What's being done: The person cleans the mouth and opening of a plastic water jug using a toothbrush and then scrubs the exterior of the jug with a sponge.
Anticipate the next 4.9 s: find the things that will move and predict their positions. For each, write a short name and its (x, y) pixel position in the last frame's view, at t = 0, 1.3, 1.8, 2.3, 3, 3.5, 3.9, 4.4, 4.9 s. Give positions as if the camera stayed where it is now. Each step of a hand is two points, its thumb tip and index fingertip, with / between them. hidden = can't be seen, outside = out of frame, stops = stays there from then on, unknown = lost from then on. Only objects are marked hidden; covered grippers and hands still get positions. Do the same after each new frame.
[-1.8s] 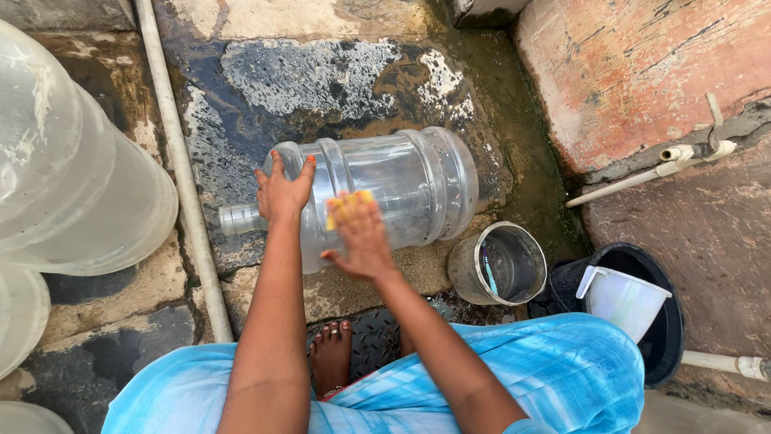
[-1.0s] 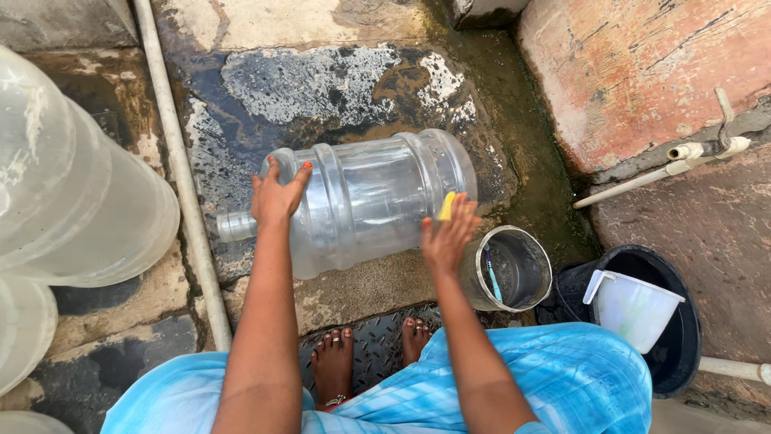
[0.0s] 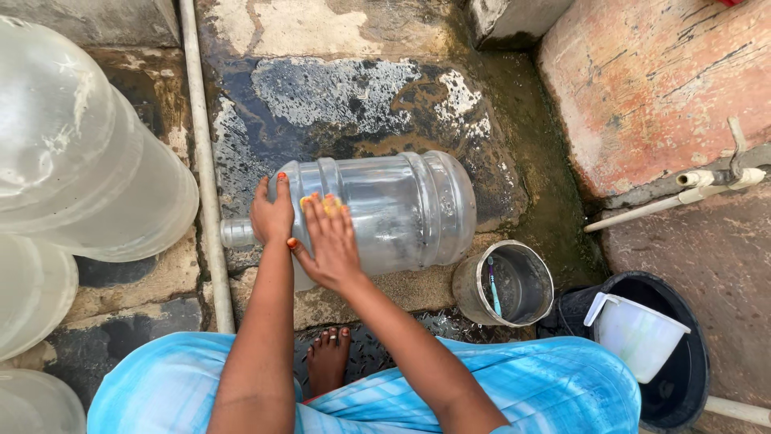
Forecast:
yellow sponge: (320, 205) (315, 179) (310, 157) (446, 187) (473, 205) (481, 188) (348, 186) (395, 186) (364, 158)
left hand: (284, 177)/(263, 177) (250, 176)/(267, 175) (245, 170)/(268, 171) (252, 161)/(269, 169) (245, 175)/(255, 174) (313, 193)/(296, 160) (316, 191)/(301, 162) (311, 183)/(297, 161) (309, 177)/(299, 158)
right hand: (291, 242)/(311, 200) (293, 218)/(297, 179) (279, 166)/(280, 154) (418, 204)/(440, 175) (462, 203)/(463, 201) (465, 182)/(488, 189) (315, 212)/(337, 177) (361, 194)/(391, 174) (347, 163)/(354, 156)

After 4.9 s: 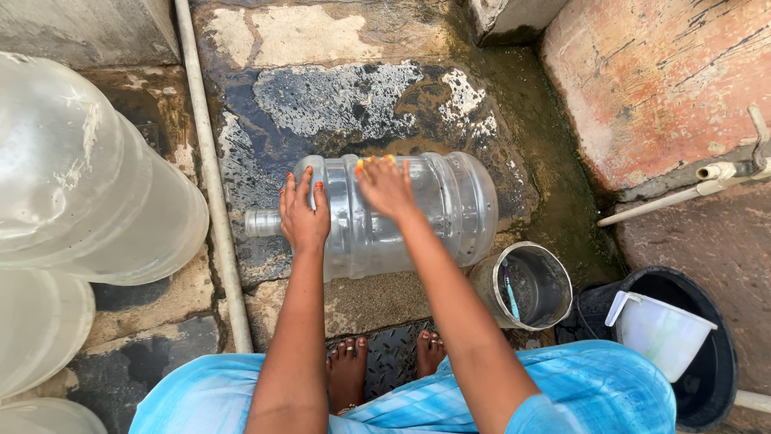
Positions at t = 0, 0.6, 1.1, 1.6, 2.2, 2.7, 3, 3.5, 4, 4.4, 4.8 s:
yellow sponge: (373, 163) (431, 164) (489, 188) (487, 184) (445, 189) (399, 219) (453, 205) (348, 164) (475, 209) (499, 210) (389, 208)
left hand: (319, 186)/(308, 168) (318, 183)/(308, 166) (306, 204)/(286, 191) (307, 199)/(270, 208) (309, 191)/(275, 199) (314, 187)/(276, 192) (317, 186)/(279, 190) (316, 186)/(280, 187) (310, 187)/(277, 188) (315, 216)/(270, 211) (322, 205)/(277, 190)
right hand: (356, 169)/(363, 161) (412, 167)/(428, 157) (483, 197)/(496, 186) (487, 189)/(492, 186) (428, 197)/(458, 170) (369, 245)/(398, 207) (429, 206)/(463, 192) (347, 164)/(345, 153) (445, 234)/(479, 202) (476, 203)/(492, 217) (353, 256)/(381, 204)

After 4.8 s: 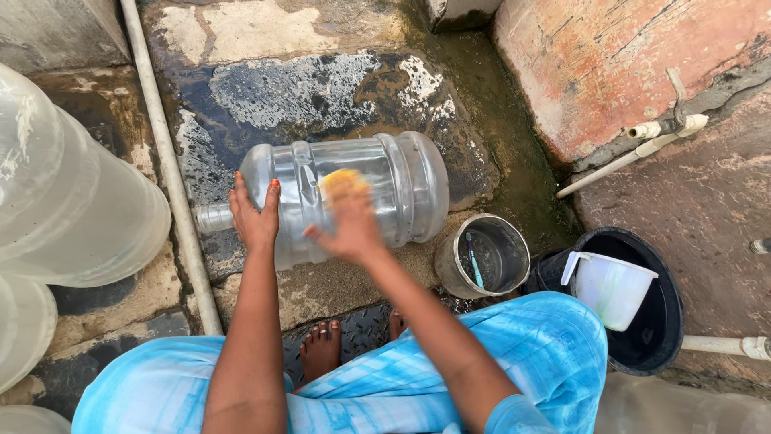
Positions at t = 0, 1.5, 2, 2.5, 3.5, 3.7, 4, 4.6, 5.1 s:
clear plastic water jug: (339, 199) (343, 192) (343, 196) (343, 190) (343, 188) (346, 187) (341, 183) (341, 182) (353, 174)
yellow sponge: (342, 183) (295, 194) (307, 197) (306, 195) (303, 157) (289, 172) (391, 170) (416, 153) (456, 185)
left hand: (278, 185)/(234, 174) (271, 171)/(243, 164) (273, 173)/(246, 167) (271, 175)/(243, 167) (274, 177)/(243, 167) (270, 172)/(243, 165) (268, 168)/(243, 159) (263, 174)/(244, 162) (297, 198)/(258, 191)
right hand: (309, 229)/(336, 182) (277, 240)/(291, 186) (278, 245)/(307, 185) (288, 227)/(311, 184) (289, 170)/(306, 142) (278, 195)/(283, 162) (367, 187)/(396, 158) (402, 165)/(424, 142) (468, 171)/(459, 176)

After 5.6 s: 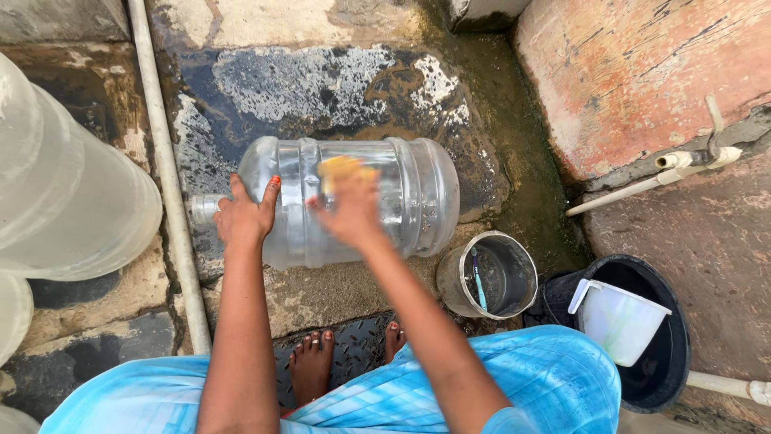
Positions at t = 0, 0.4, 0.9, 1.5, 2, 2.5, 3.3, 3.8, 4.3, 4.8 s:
clear plastic water jug: (343, 201) (350, 202) (358, 197) (359, 192) (349, 188) (342, 203) (346, 204) (349, 203) (346, 209) (297, 197)
yellow sponge: (345, 172) (429, 170) (428, 176) (320, 186) (469, 190) (375, 177) (316, 203) (290, 183) (398, 177) (296, 206)
left hand: (278, 182)/(229, 175) (293, 186)/(241, 186) (298, 186)/(251, 168) (272, 173)/(257, 160) (264, 201)/(244, 197) (270, 189)/(241, 166) (273, 181)/(248, 160) (253, 183)/(250, 163) (196, 211)/(196, 227) (233, 104)/(196, 95)
right hand: (307, 200)/(335, 161) (395, 184)/(425, 159) (407, 188)/(435, 162) (305, 231)/(310, 190) (465, 182)/(465, 192) (333, 199)/(360, 171) (285, 253)/(299, 204) (270, 219)/(274, 189) (379, 184)/(397, 159) (262, 255)/(285, 192)

